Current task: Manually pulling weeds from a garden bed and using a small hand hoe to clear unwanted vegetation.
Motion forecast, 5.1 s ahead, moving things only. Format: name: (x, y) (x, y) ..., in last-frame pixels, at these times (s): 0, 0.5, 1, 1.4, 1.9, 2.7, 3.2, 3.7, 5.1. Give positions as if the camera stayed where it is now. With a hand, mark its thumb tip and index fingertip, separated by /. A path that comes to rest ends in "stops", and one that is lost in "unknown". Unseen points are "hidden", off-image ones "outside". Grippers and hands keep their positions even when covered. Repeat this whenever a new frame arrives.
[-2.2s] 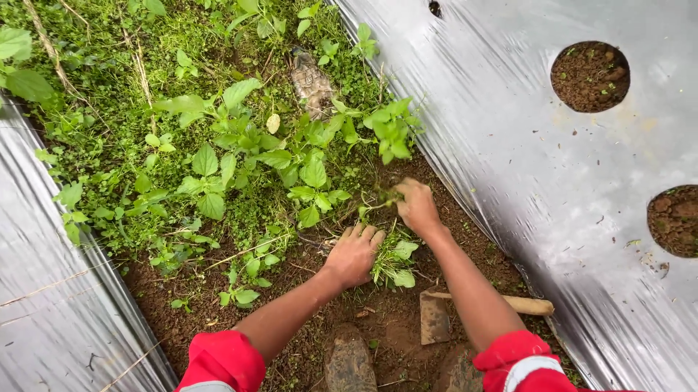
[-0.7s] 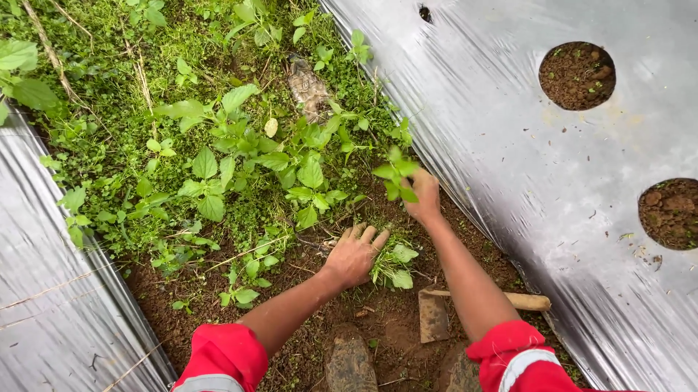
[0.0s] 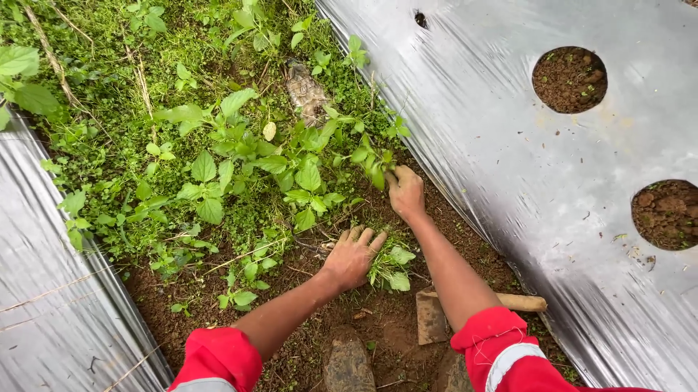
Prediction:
leafy weed sprig: (373, 161) (395, 203) (386, 212) hidden hidden hidden hidden hidden hidden
left hand: (360, 278)/(383, 235) (553, 320)/(587, 282) (563, 382)/(656, 260) (370, 291)/(406, 225) (375, 289)/(393, 232) stops
right hand: (387, 175)/(388, 176) (410, 234)/(415, 229) (414, 234)/(410, 230) (401, 246)/(402, 232) (373, 167)/(379, 155) (379, 148)/(386, 141) (403, 196)/(401, 195) (384, 148)/(385, 148) (355, 157)/(354, 149)

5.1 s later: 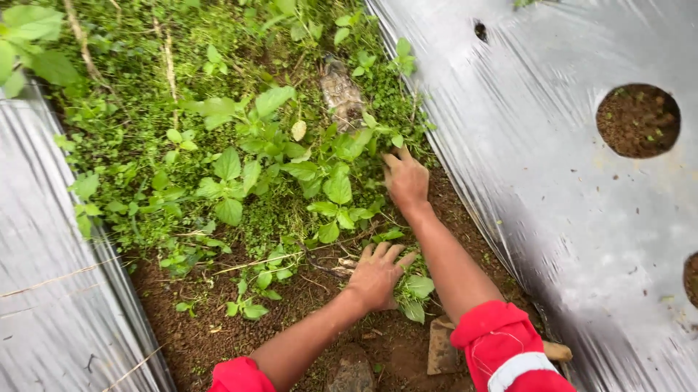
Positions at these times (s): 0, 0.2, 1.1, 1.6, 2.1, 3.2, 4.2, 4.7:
small hand hoe with wooden handle: (443, 344) (443, 344) (443, 344) (443, 344) (443, 344) (475, 289) (488, 292) (488, 292)
bunch of green weeds: (410, 287) (410, 285) (411, 284) (410, 288) (409, 296) (397, 290) (404, 293) (388, 289)
thin dry twig: (257, 262) (257, 262) (257, 262) (257, 262) (257, 262) (257, 262) (257, 262) (258, 281)
left hand: (396, 309)/(415, 252) (396, 309)/(415, 253) (395, 310)/(413, 256) (396, 315)/(407, 260) (388, 319)/(408, 257) (387, 319)/(379, 268) (374, 308)/(386, 271) (370, 315)/(362, 298)
right hand: (384, 168)/(384, 159) (402, 189)/(400, 186) (417, 221)/(413, 221) (423, 256)/(410, 224) (442, 282)/(430, 254) (463, 271)/(479, 256) (408, 234)/(414, 234) (281, 293)/(284, 261)

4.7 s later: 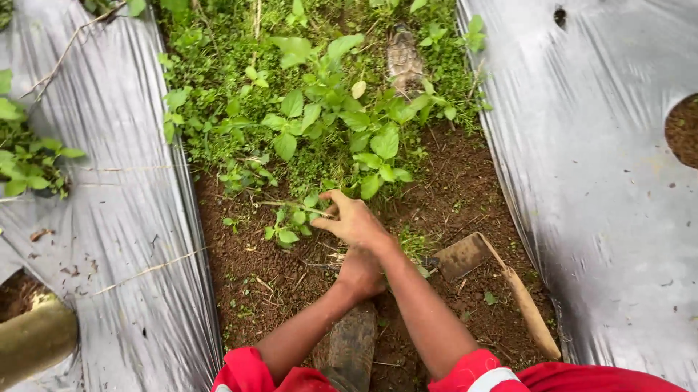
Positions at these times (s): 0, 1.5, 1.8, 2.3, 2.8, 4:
bunch of green weeds: (408, 253) (418, 262) (403, 273) (402, 272) (386, 285) (393, 266)
thin dry twig: (297, 207) (424, 218) (400, 211) hidden hidden hidden
left hand: (386, 272)/(381, 256) (377, 259)/(416, 239) (370, 265)/(407, 248) (366, 267)/(405, 249) (353, 268)/(393, 255) (361, 270)/(392, 240)
right hand: (314, 222)/(321, 198) (443, 227)/(437, 222) (407, 222)/(406, 216) (491, 201)/(477, 201) (399, 245)/(385, 212) (431, 186)/(429, 183)

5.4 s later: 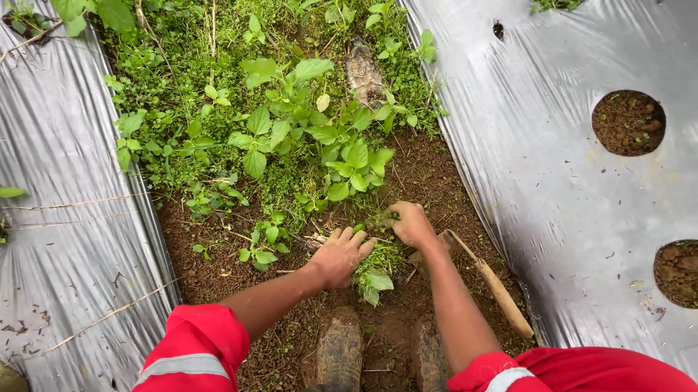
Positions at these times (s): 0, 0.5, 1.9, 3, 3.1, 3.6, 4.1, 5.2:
broad-leaved weed plant: (351, 172) (351, 172) (351, 172) (351, 172) (351, 172) (351, 172) (351, 172) (398, 182)
right hand: (389, 223)/(385, 220) (383, 191)/(386, 183) (396, 200)/(398, 193) (379, 181)/(382, 166) (377, 175)/(378, 168) (395, 174)/(394, 172) (379, 241)/(377, 233) (376, 184)/(370, 189)

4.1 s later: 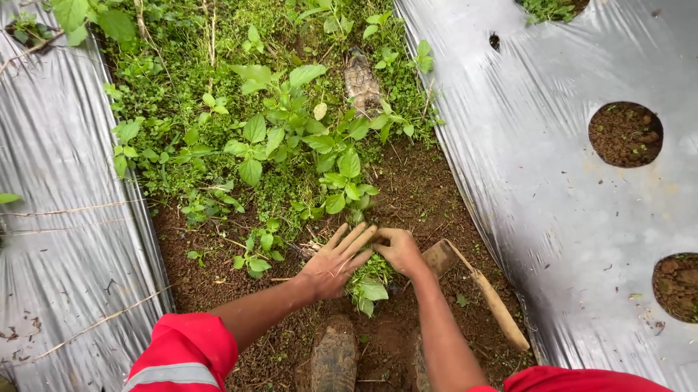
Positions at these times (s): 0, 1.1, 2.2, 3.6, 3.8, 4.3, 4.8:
broad-leaved weed plant: (345, 183) (390, 190) hidden hidden hidden hidden hidden
left hand: (337, 283)/(373, 247) (336, 284)/(366, 256) (337, 287)/(371, 251) (338, 287)/(372, 243) (341, 293)/(371, 245) stops
right hand: (372, 250)/(370, 241) (370, 192)/(364, 197) (363, 207)/(363, 200) (359, 208)/(362, 202) (377, 194)/(380, 193) (365, 203)/(366, 199) (355, 188)/(357, 185)

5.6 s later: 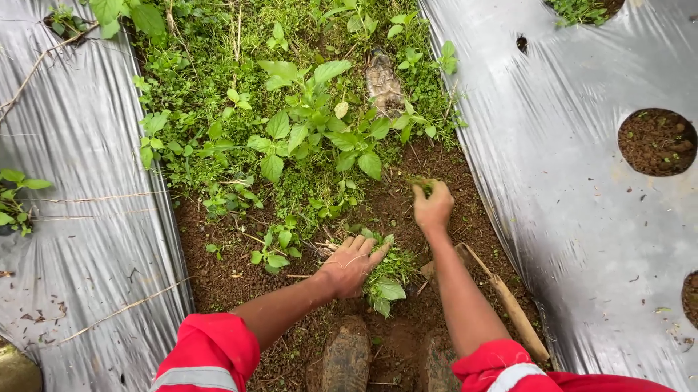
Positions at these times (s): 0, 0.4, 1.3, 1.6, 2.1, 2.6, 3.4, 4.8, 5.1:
bunch of green weeds: (387, 275) (388, 274) (385, 279) (386, 282) (359, 298) (343, 305) (341, 289) (352, 290) (343, 295)
left hand: (355, 291)/(387, 246) (355, 290)/(389, 244) (355, 287)/(386, 254) (349, 282)/(386, 255) (327, 319)/(344, 279) (313, 308)/(332, 285) (320, 283)/(330, 271) (334, 286)/(339, 278) (329, 285)/(336, 271)
right hand: (414, 188)/(417, 184) (377, 181)/(384, 167) (398, 250)/(390, 225) (391, 232)/(392, 212) (360, 228)/(361, 219) (310, 240)/(310, 214) (298, 234)/(300, 215) (265, 228)/(260, 234) (315, 213)/(302, 216)

